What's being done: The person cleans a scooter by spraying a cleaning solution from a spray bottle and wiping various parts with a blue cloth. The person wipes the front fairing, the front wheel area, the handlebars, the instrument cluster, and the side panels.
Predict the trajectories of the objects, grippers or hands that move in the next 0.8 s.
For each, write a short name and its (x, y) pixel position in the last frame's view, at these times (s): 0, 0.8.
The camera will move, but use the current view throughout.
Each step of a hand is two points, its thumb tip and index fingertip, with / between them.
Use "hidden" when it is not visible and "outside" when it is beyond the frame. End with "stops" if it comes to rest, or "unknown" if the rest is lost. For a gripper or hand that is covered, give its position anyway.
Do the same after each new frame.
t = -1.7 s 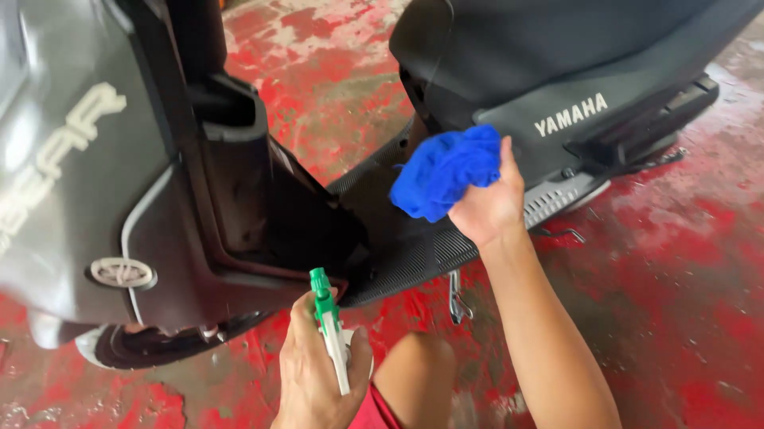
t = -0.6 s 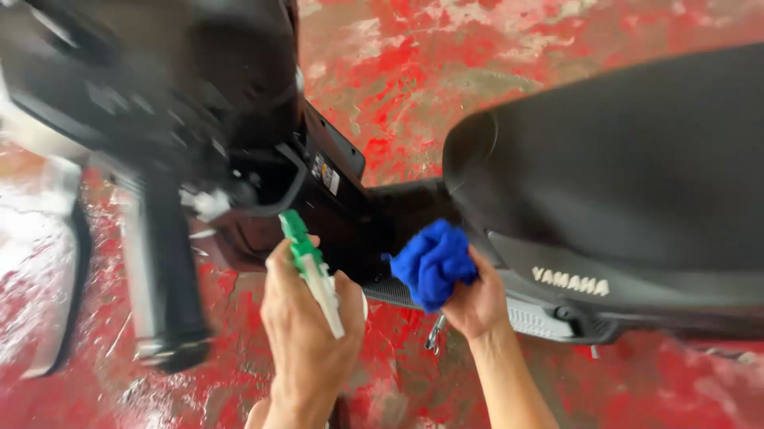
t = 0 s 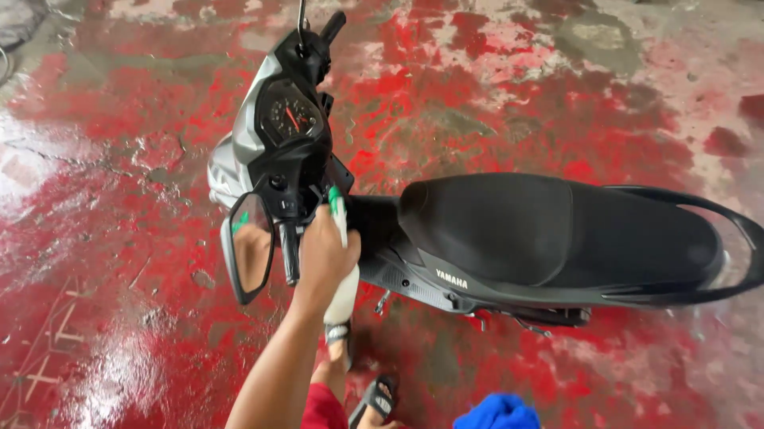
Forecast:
white spray bottle with green nozzle: (341, 256) (358, 280)
blue cloth: (433, 289) (530, 310)
left hand: (347, 235)/(335, 218) (370, 286)/(345, 267)

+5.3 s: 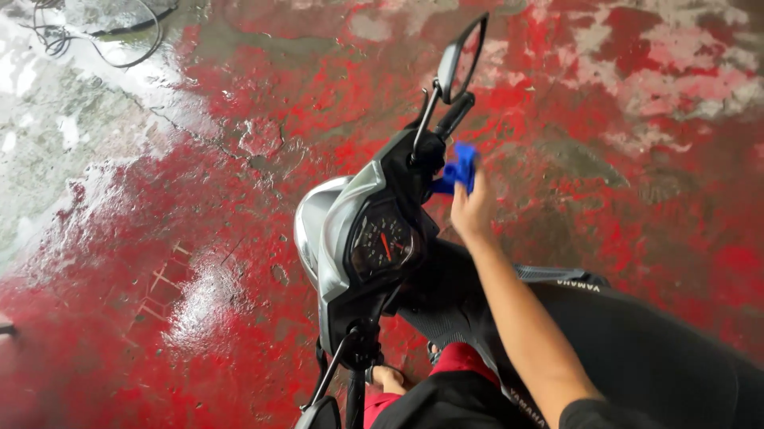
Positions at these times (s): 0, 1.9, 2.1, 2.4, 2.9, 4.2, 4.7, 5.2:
blue cloth: (457, 169) (418, 137) (404, 180) (376, 246) (402, 200) (380, 334) (366, 338) (348, 324)
right hand: (459, 182)/(473, 154) (368, 130)/(404, 113) (379, 199)/(379, 179) (350, 282)/(340, 263) (370, 230)/(368, 216) (396, 369)/(374, 345) (335, 373)/(335, 337) (322, 339)/(314, 307)

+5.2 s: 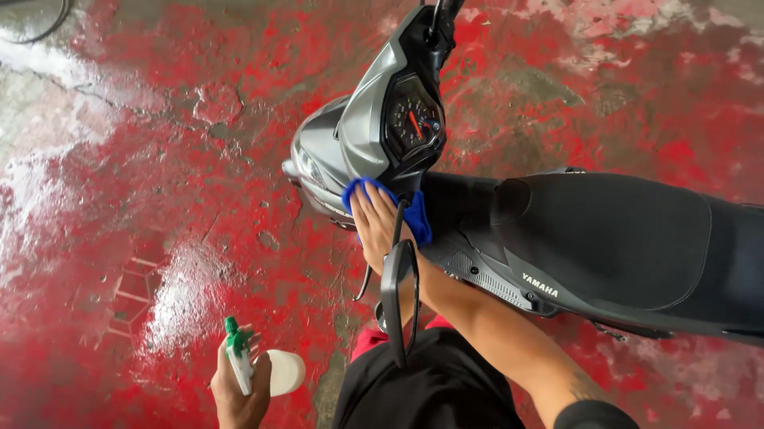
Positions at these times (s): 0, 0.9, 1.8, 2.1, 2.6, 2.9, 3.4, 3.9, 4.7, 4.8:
white spray bottle with green nozzle: (257, 367) (252, 344) (264, 339) (268, 338) (268, 342) (264, 347) (261, 349) (266, 359) (284, 339) (283, 346)
blue cloth: (389, 207) (411, 225) (425, 237) (421, 238) (418, 234) (443, 248) (419, 207) (429, 218) (424, 221) (433, 225)
left hand: (259, 357)/(245, 328) (259, 326)/(240, 305) unknown
right hand: (365, 227)/(352, 196) (398, 249)/(411, 216) (423, 226)/(429, 220) (416, 227)/(427, 217) (401, 242)/(411, 234) (448, 246)/(450, 251) (407, 234)/(402, 212) (414, 213)/(422, 210) (425, 211)/(424, 207) (436, 214)/(432, 212)

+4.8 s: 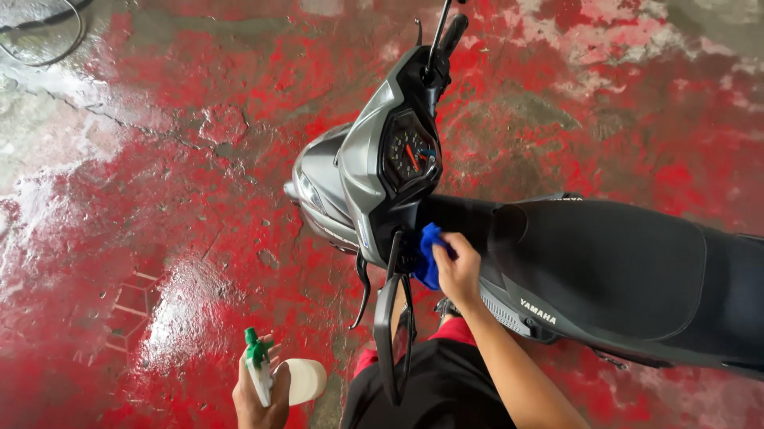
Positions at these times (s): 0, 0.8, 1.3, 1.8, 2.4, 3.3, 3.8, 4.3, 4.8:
white spray bottle with green nozzle: (279, 375) (261, 395) (260, 404) (252, 385) (272, 421) outside (379, 415) (473, 364) (496, 350)
blue cloth: (430, 254) (410, 216) (426, 219) (452, 287) (491, 340) (406, 294) (453, 326) (472, 243) (440, 232)
left hand: (282, 363)/(267, 336) (266, 382)/(247, 356) (262, 388)/(241, 368) (254, 373)/(237, 349) (283, 423)/(289, 378) outside (387, 426)/(379, 384) (479, 378)/(460, 341) (505, 351)/(482, 322)
right hand: (433, 244)/(430, 241) (397, 217)/(399, 207) (417, 199)/(416, 200) (471, 285)/(469, 297) (541, 369)/(508, 313) (400, 279)/(388, 281) (458, 312)/(450, 330) (478, 241)/(471, 235) (440, 241)/(445, 231)

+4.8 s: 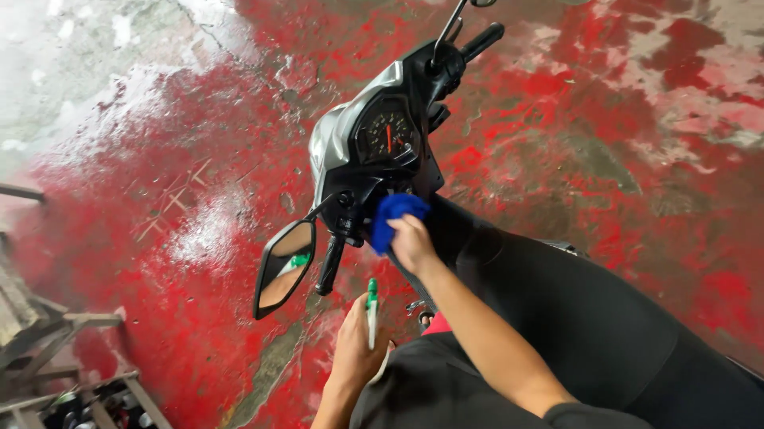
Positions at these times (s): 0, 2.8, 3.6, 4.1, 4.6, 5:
white spray bottle with green nozzle: (374, 327) (262, 368) (267, 393) (268, 415) (270, 395) (270, 397)
blue cloth: (395, 218) (364, 207) (376, 270) (368, 221) (374, 223) (381, 231)
left hand: (380, 331)/(375, 299) (275, 365)/(262, 344) (271, 389)/(251, 365) (273, 409)/(250, 387) (275, 380)/(259, 356) (271, 386)/(258, 358)
right hand: (393, 226)/(400, 219) (356, 212)/(346, 225) (391, 265)/(395, 235) (367, 225)/(367, 228) (361, 226)/(371, 224) (381, 226)/(382, 209)

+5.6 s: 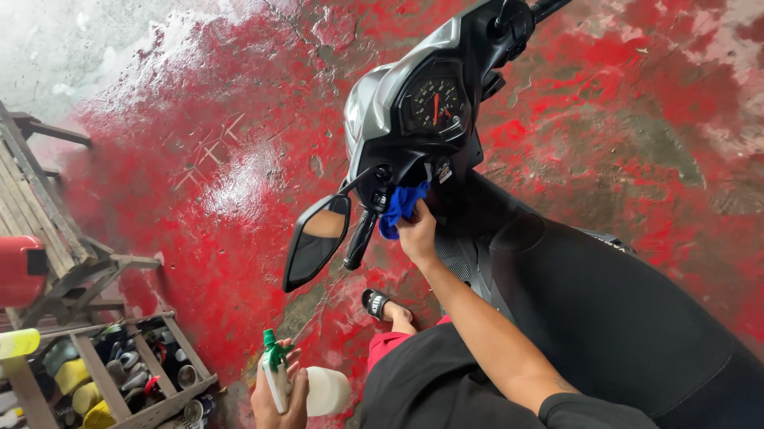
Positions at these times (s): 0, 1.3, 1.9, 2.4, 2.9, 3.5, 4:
white spray bottle with green nozzle: (296, 381) (306, 366) (292, 338) (216, 282) (235, 240) (260, 211) (232, 241)
blue cloth: (402, 207) (408, 199) (385, 201) (410, 164) (389, 222) (415, 179) (488, 110)
left hand: (299, 369)/(285, 342) (309, 352)/(296, 326) (296, 329)/(291, 302) (223, 278)/(227, 251) (241, 233)/(248, 209) (274, 209)/(268, 184) (232, 225)/(229, 207)
right hand: (392, 214)/(399, 209) (408, 209)/(409, 189) (369, 244)/(362, 210) (390, 184)/(398, 167) (411, 163)/(396, 170) (461, 142)/(434, 122) (482, 118)/(476, 113)

